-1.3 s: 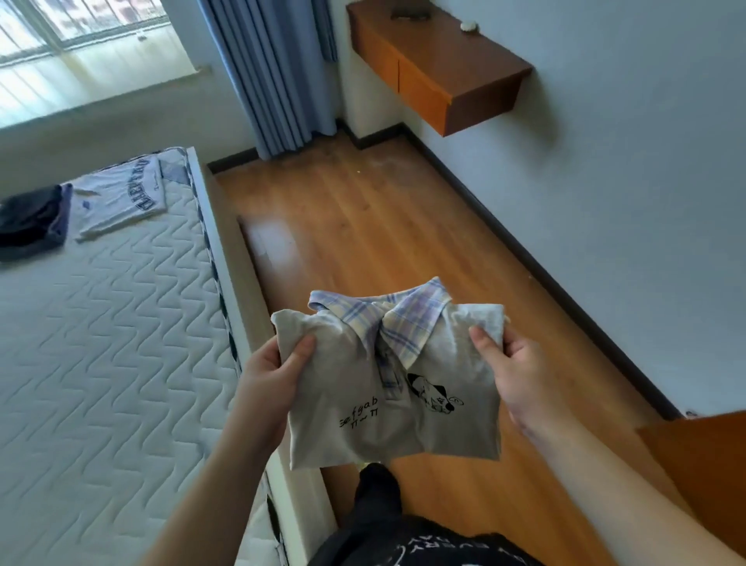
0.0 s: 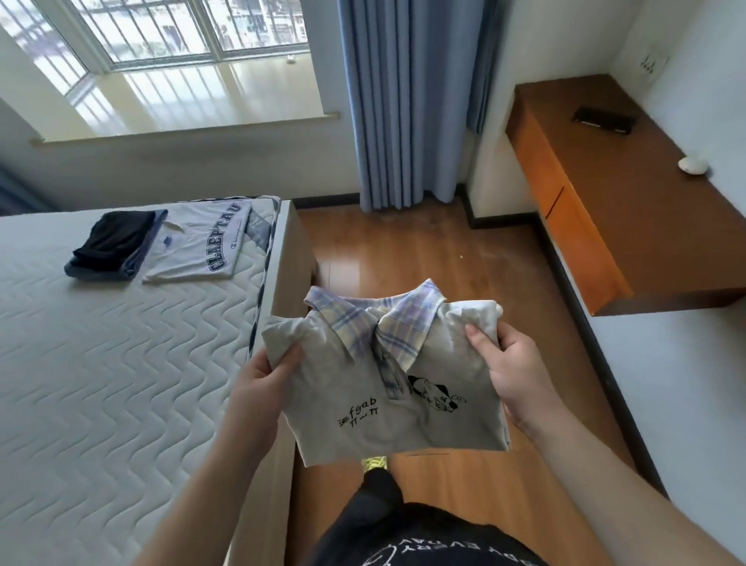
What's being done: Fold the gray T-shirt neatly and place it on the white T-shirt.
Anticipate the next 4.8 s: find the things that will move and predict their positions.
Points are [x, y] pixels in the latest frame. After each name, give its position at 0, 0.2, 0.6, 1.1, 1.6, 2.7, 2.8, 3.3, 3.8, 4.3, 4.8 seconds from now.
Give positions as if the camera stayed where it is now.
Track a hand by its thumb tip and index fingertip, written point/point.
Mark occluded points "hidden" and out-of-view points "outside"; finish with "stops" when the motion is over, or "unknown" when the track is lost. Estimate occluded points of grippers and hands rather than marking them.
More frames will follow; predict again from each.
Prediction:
gray T-shirt with plaid collar: [392, 377] [366, 316] [325, 219] [320, 149] [276, 131] [192, 162] [190, 160] [186, 201] [184, 223] [195, 237] [195, 239]
left hand: [303, 346]/[310, 341] [285, 292]/[291, 292] [267, 215]/[274, 215] [272, 158]/[276, 153] [234, 153]/[234, 146] [167, 191]/[170, 194] [166, 188]/[169, 194] [163, 233]/[159, 230] [145, 260]/[138, 254] [144, 273]/[146, 274] [198, 263]/[197, 269]
right hand: [467, 326]/[458, 327] [432, 272]/[425, 270] [375, 189]/[369, 187] [355, 126]/[351, 124] [300, 104]/[293, 99] [202, 138]/[196, 140] [200, 138]/[192, 139] [195, 179]/[185, 178] [178, 202]/[163, 202] [171, 213]/[168, 214] [208, 216]/[219, 215]

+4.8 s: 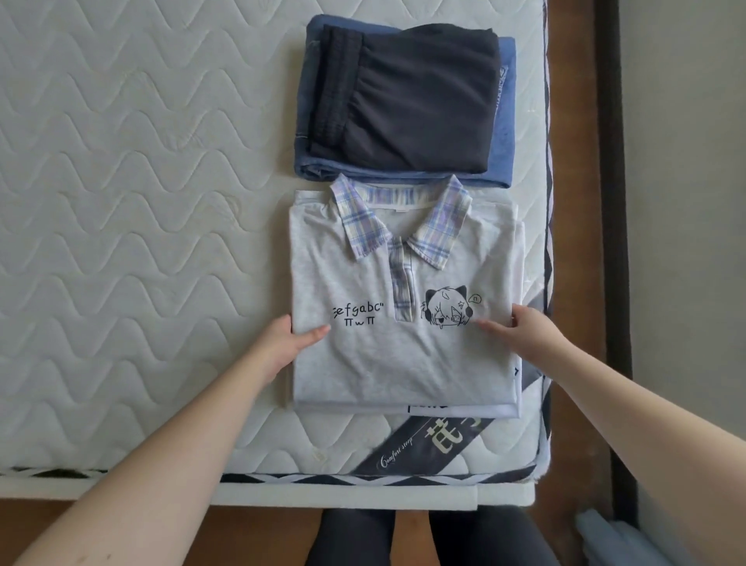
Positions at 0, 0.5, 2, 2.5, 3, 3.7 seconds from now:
left hand: [328, 330]/[323, 321] [311, 362]/[305, 371] [421, 305]/[407, 269] [360, 251]/[339, 217] [339, 265]/[315, 235] [335, 415]/[316, 379]
right hand: [473, 320]/[493, 330] [486, 363]/[503, 379] [428, 272]/[441, 238] [444, 248]/[461, 209] [465, 251]/[496, 220] [459, 411]/[468, 371]

